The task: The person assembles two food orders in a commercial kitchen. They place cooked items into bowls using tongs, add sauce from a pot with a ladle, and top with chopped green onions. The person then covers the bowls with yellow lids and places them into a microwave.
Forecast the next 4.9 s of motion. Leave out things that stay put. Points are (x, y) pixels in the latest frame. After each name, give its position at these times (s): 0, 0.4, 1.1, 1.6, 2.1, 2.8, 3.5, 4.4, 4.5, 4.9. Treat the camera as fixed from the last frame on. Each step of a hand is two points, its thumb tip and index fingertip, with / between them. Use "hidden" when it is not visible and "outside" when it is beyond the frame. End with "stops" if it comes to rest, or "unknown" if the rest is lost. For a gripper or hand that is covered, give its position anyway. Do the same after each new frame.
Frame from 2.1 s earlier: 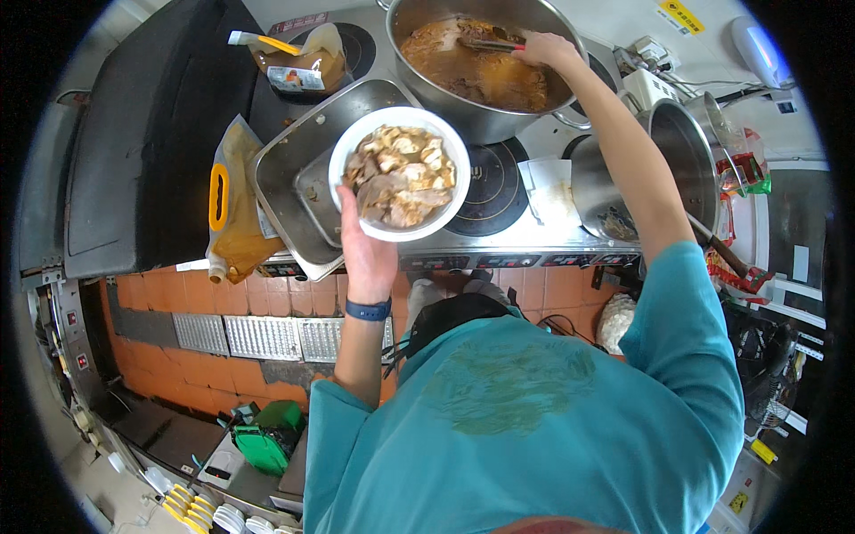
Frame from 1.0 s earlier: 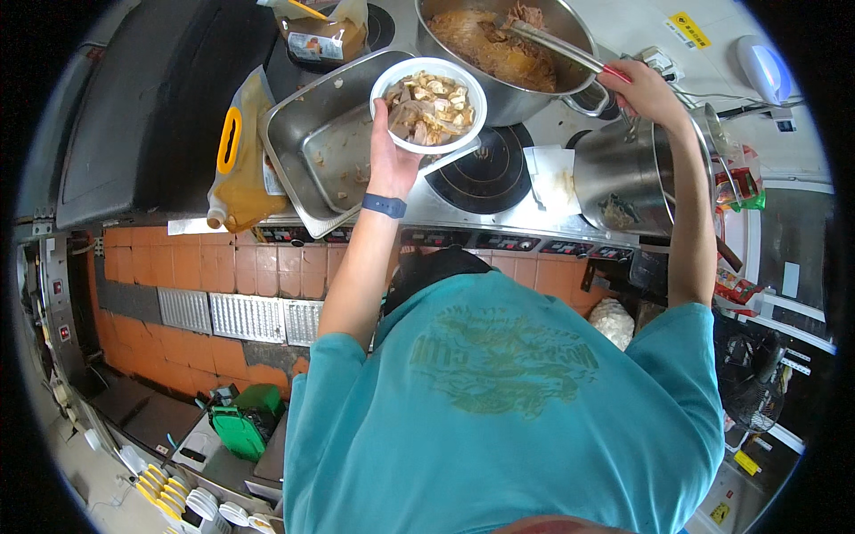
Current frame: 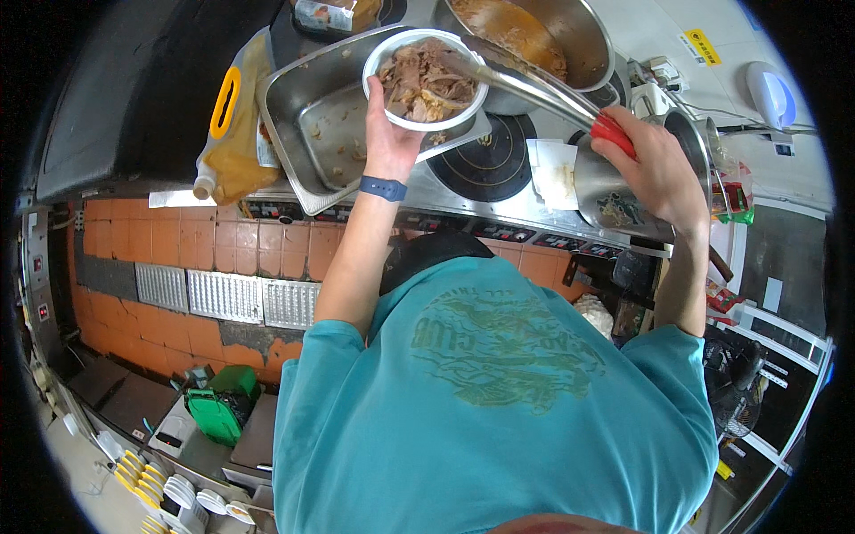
white bowl of meat: (425, 80) (424, 80) (425, 82) (426, 86) (430, 79) (420, 83) (425, 76) (403, 86) (402, 85) (413, 80)
long metal tongs with red grips: (548, 96) (547, 46) (565, 50) (546, 46) (586, 51) (519, 45) (566, 58) (531, 43) (547, 39) (595, 57)
left hand: (369, 79)/(399, 69) (369, 78)/(397, 72) (372, 77)/(401, 70) (371, 82)/(401, 74) (377, 73)/(406, 65) (364, 78)/(394, 68) (368, 68)/(402, 61) (340, 81)/(375, 74) (341, 81)/(376, 73) (357, 74)/(389, 67)
right hand: (593, 141)/(600, 117) (576, 65)/(595, 70) (586, 67)/(594, 80) (567, 57)/(582, 71) (629, 90)/(623, 94) (541, 50)/(565, 68) (613, 96)/(613, 106) (552, 56)/(567, 67) (573, 57)/(579, 65) (637, 101)/(632, 110)

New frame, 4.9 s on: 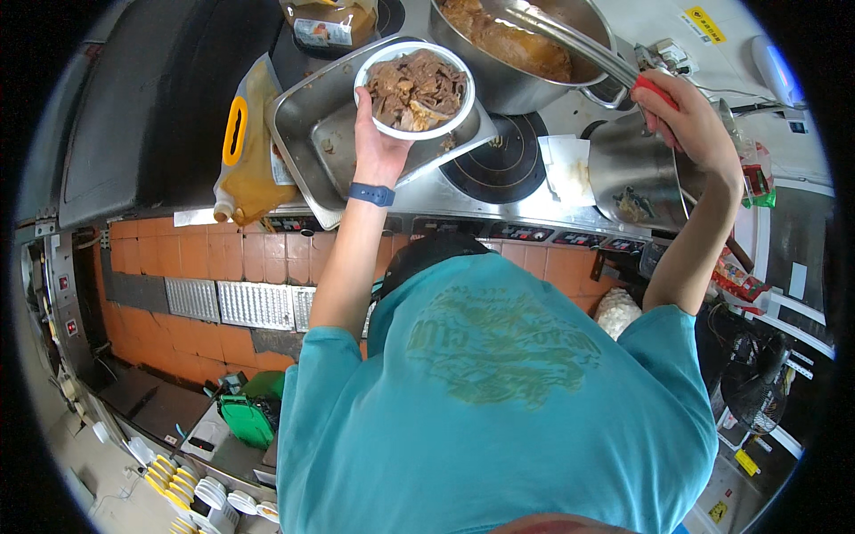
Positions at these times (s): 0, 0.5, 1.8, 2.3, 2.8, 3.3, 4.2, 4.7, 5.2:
white bowl of meat: (414, 89) (356, 134) (581, 216) (593, 194) (627, 201) (630, 203) (610, 192) (595, 205) (597, 197)
long metal tongs with red grips: (584, 49) (498, 122) (420, 144) stops
long metal ladle with wooden handle: (695, 203) (695, 203) (720, 224) (732, 257) (752, 272) (744, 298) (750, 263) (717, 224) (726, 248)
left hand: (358, 90)/(390, 79) (295, 151)/(320, 128) (556, 218)/(562, 197) (569, 190)/(574, 171) (605, 185)/(611, 170) (613, 184)/(614, 165) (584, 179)/(592, 162) (571, 200)/(571, 178) (571, 188)/(576, 170)
right hand: (636, 90)/(633, 100) (544, 157)/(546, 135) (719, 226)/(724, 232) (745, 279)/(741, 274) (771, 339)/(772, 319) (755, 364)/(766, 340) (758, 286)/(761, 269) (724, 218)/(725, 216) (744, 268)/(741, 253)

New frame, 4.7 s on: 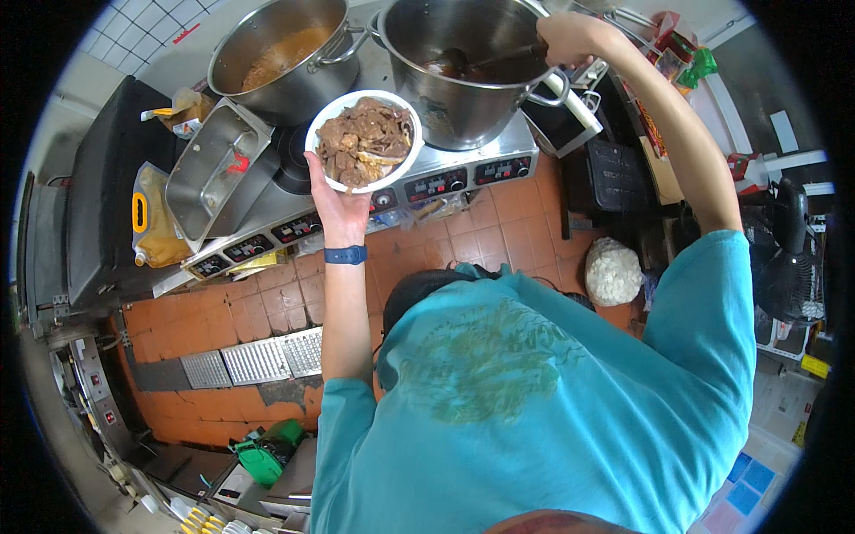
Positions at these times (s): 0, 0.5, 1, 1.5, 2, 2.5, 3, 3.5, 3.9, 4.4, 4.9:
white bowl of meat: (363, 142) (367, 134) (379, 115) (377, 109) (376, 109) (367, 167) (383, 355) (449, 484) (484, 508) (531, 492) (548, 500)
long metal ladle with wooden handle: (500, 57) (530, 65) (593, 43) (589, 65) (602, 71) (530, 54) hidden hidden hidden hidden hidden
left hand: (305, 152)/(333, 135) (313, 143)/(339, 125) (318, 119)/(350, 102) (311, 110)/(351, 94) (311, 113)/(349, 98) (311, 186)/(338, 157) (366, 393)/(358, 356) (460, 507)/(441, 490) (507, 515)/(487, 506) (552, 489)/(547, 479) (565, 498)/(567, 497)
right hand: (560, 57)/(566, 57) (622, 88)/(616, 81) (737, 120)/(730, 90) (737, 175)/(728, 130) (732, 199)/(729, 151) (623, 70)/(623, 59) outside (420, 453)/(418, 450) (451, 492)/(450, 490) (504, 484)/(504, 485) (540, 507)/(546, 511)

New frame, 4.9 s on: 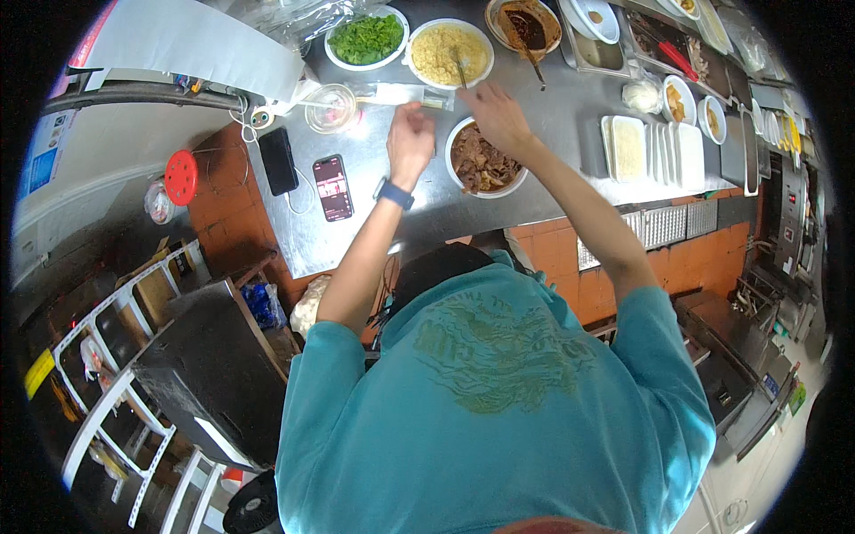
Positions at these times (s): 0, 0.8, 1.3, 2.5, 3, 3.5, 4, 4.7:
pinch of chopped green onions: hidden hidden hidden hidden hidden hidden (445, 63) (484, 157)
left hand: (429, 121)/(416, 108) (427, 86)/(410, 69) (424, 89)/(399, 73) (374, 204)/(377, 190) (369, 205)/(375, 192) (366, 222)/(372, 209) (393, 184)/(400, 174) (439, 169)/(432, 160)
right hand: (482, 112)/(467, 94) (491, 87)/(492, 88) (500, 85)/(493, 89) (364, 37)/(363, 33) (388, 25)/(390, 21) (385, 41)/(387, 34) (453, 65)/(452, 55) (524, 162)/(503, 139)

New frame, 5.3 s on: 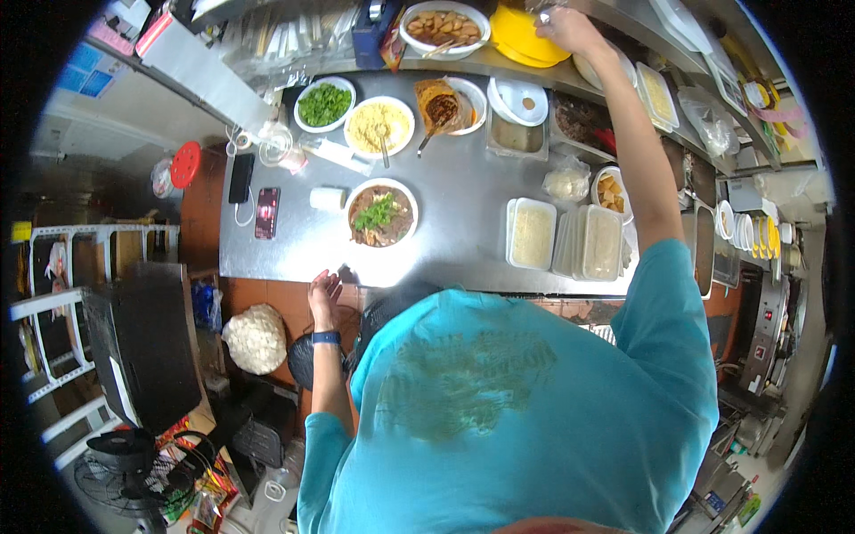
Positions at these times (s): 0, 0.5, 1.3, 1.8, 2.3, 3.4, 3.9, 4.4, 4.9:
round yellow lid: (530, 32) (473, 101) (392, 215) (397, 218) (404, 234) (427, 229) (391, 177) hidden hidden
left hand: (323, 275)/(326, 269) (324, 244)/(330, 238) (350, 226)/(352, 212) (364, 221)/(362, 211) (379, 209)/(379, 206) (389, 228)/(367, 203) unknown
right hand: (541, 29)/(546, 26) (558, 32)/(555, 24) (427, 214)/(432, 208) (435, 215)/(438, 210) (427, 206)/(430, 206) (435, 261)/(435, 257) (439, 223)/(431, 204) unknown

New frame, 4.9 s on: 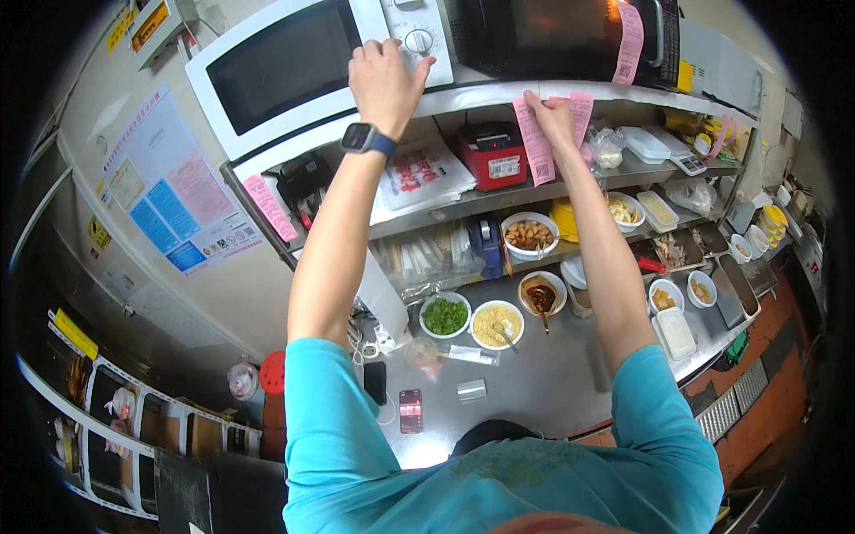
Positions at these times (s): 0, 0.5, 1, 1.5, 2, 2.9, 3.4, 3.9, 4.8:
pink order ticket: (534, 142) (539, 112) (451, 58) (466, 72) (466, 72) (466, 72) (466, 72) hidden hidden
pink order ticket: (562, 139) (562, 139) (562, 139) (562, 139) (558, 130) (532, 135) (550, 146) stops
white bowl of tofu pieces: (701, 291) (701, 291) (701, 291) (701, 291) (701, 291) (701, 291) (697, 291) (716, 308) (709, 326)
left hand: (425, 56)/(400, 45) (410, 48)/(414, 41) (405, 51)/(410, 37) (446, 115)/(446, 111) (564, 157)/(560, 162) (538, 133)/(532, 141) (666, 331)/(662, 332) (702, 324)/(686, 324) (693, 339)/(679, 338)
right hand: (522, 100)/(536, 110) (529, 84)/(537, 94) (429, 14)/(450, 26) (529, 253)/(529, 273) (647, 402)/(645, 407) (683, 387)/(683, 393) (697, 307)/(692, 314) (716, 321)/(711, 329) (659, 275)/(660, 282)

